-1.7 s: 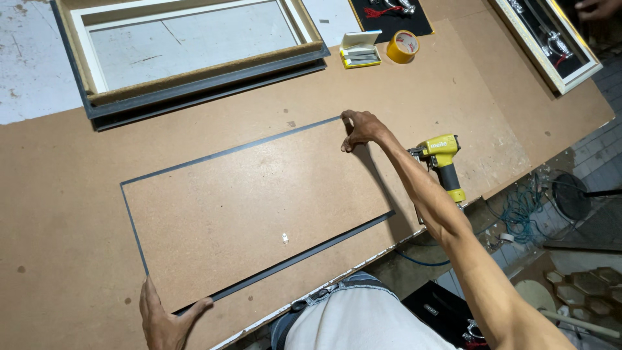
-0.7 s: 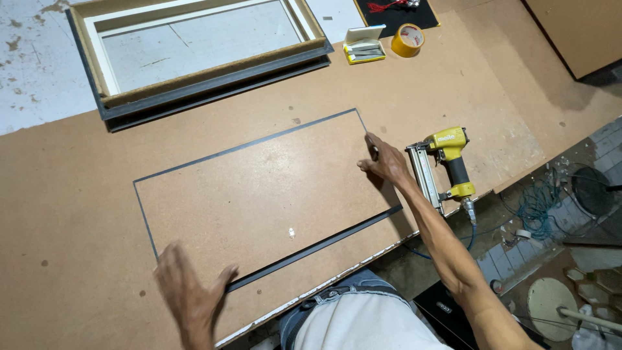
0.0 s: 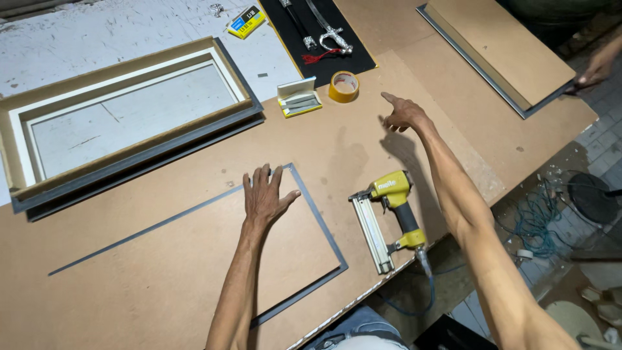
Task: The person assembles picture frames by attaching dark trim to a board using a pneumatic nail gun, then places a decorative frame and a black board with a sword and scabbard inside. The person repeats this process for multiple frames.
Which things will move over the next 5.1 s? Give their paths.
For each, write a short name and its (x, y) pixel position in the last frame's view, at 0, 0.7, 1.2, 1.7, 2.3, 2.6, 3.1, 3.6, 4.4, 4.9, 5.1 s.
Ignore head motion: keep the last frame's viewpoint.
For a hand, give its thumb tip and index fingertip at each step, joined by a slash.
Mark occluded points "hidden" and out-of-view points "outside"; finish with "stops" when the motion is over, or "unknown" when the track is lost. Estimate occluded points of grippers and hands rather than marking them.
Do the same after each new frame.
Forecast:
yellow pneumatic nail gun: (392, 209) (392, 209) (392, 209) (392, 209) (396, 208) (394, 225) (382, 271) (382, 273) (384, 264) (348, 208) (347, 206)
left hand: (299, 196)/(279, 169) (291, 188)/(276, 174) (294, 187)/(280, 174) (315, 230)/(317, 213) (321, 263)/(322, 228) (323, 282)/(326, 234) (324, 283)/(327, 237) (325, 284)/(328, 237) (327, 280)/(328, 237) (308, 191)/(308, 189) (308, 193)/(306, 192)
right hand: (386, 126)/(383, 92) (377, 96)/(363, 70) (397, 172)/(389, 156) (411, 237)/(425, 214) (397, 224)/(391, 212) (408, 249)/(400, 234) (408, 282)/(389, 257) (407, 289)/(392, 263) (413, 276)/(397, 253) (374, 220)/(359, 198) (372, 217)/(356, 197)

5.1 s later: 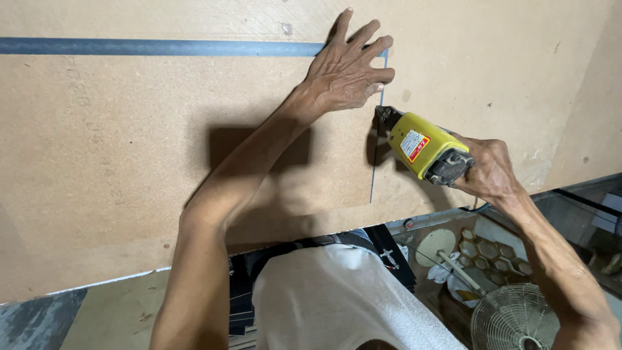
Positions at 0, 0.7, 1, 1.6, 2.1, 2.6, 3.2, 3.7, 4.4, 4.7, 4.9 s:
yellow pneumatic nail gun: (427, 148) (453, 157) (438, 146) (423, 96) (348, 94) (304, 81) (200, 90) (83, 59) (77, 89) outside outside
left hand: (381, 88)/(376, 83) (374, 86)/(381, 67) (205, 75)/(184, 41) (92, 84)/(47, 54) (91, 89)/(36, 54) (99, 88)/(47, 53) (107, 84)/(51, 47) (103, 71)/(49, 38) (68, 80)/outside (58, 139)/(10, 115) (58, 130)/(15, 108)
right hand: (438, 170)/(438, 135) (446, 194)/(449, 175) (428, 180)/(427, 154) (420, 123)/(423, 101) (354, 133)/(357, 113) (322, 126)/(322, 106) (238, 135)/(239, 107) (156, 110)/(148, 73) (150, 138)/(154, 104) (70, 143)/(78, 110) (40, 142)/(48, 108)

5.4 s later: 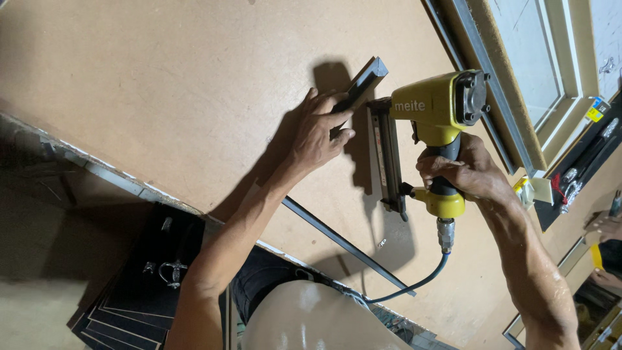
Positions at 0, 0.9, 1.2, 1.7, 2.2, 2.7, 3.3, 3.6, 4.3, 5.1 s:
yellow pneumatic nail gun: (435, 128) (392, 188) (383, 189) (388, 206) (376, 259) (373, 258) (410, 310) (401, 311) (395, 305) (421, 332)
left hand: (355, 133)/(356, 114) (311, 186)/(304, 164) (312, 183)/(302, 176) (311, 184)/(304, 160) (307, 201)/(305, 165) (308, 200)/(307, 165) (359, 249)/(378, 239) (363, 254)/(377, 248) (356, 246)/(372, 244) (389, 274)/(403, 271)
right hand: (431, 165)/(424, 147) (393, 227)/(387, 207) (379, 228)/(377, 210) (383, 243)/(382, 222) (364, 288)/(366, 275) (361, 286)/(363, 278) (393, 333)/(394, 324) (389, 336)/(388, 329) (382, 329)/(380, 326) outside/(405, 346)

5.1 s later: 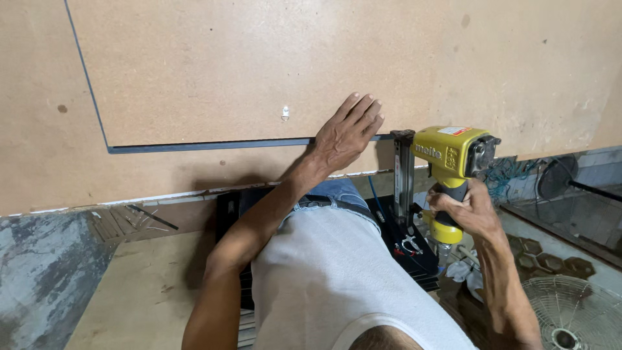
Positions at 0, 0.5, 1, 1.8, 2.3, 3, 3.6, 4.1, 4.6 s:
yellow pneumatic nail gun: (447, 166) (448, 165) (492, 129) (507, 109) (507, 109) (500, 94) (520, 111) (463, 129) (461, 139)
sword display frame with brown backing board: (262, 58) (262, 58) (262, 58) (262, 58) (274, 44) (280, 88) stops
left hand: (367, 128)/(381, 114) (361, 133)/(376, 114) (368, 137)/(414, 109) (311, 104)/(294, 45) (216, 127)/(181, 88) (374, 128)/(377, 103) (375, 119)/(377, 99) (384, 110)/(383, 93) (389, 114)/(386, 96)
right hand: (435, 201)/(435, 193) (438, 201)/(438, 190) (480, 154)/(478, 142) (407, 110)/(418, 81) (383, 133)/(388, 116) (486, 114)/(516, 103) (506, 138)/(503, 113) (461, 165)/(456, 156) (456, 174)/(455, 166)

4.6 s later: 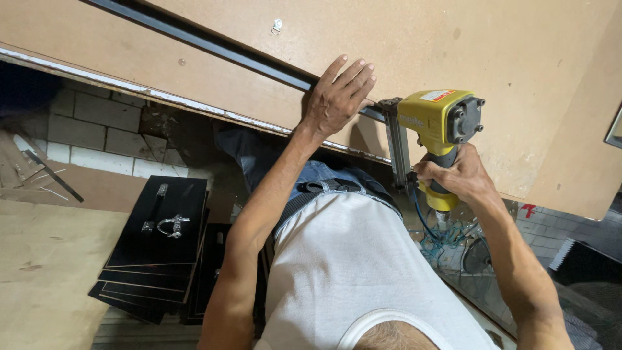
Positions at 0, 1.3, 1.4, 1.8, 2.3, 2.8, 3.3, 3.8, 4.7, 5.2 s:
yellow pneumatic nail gun: (435, 132) (510, 108) stops
sword display frame with brown backing board: (282, 27) (282, 27) outside outside (446, 98) (530, 191) (554, 179) (561, 140) hidden hidden
left hand: (371, 102)/(373, 79) outside outside outside (268, 61)/(276, 78) (531, 84)/(538, 106) (554, 163)/(528, 165) (470, 140)/(460, 149) outside unknown
right hand: (422, 172)/(422, 164) (447, 58)/(451, 50) (441, 42)/(458, 36) (491, 37)/(478, 41) (587, 255)/(569, 241) (466, 299)/(463, 295) (522, 259)/(527, 248) (551, 219)/(539, 213) outside unknown

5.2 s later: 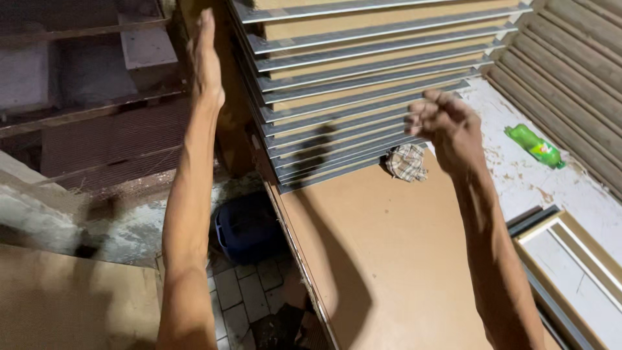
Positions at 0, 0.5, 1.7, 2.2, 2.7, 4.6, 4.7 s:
empty white and gold glazed frame: hidden (331, 18) outside outside outside outside outside
plaid cloth rag: (406, 162) (406, 162) (406, 162) (406, 162) (406, 162) hidden (401, 178)
left hand: (209, 22)/(204, 7) outside (376, 269)/(383, 283) (419, 281)/(399, 275) (439, 266)/(423, 264) unknown
right hand: (429, 123)/(426, 100) outside outside outside outside outside outside

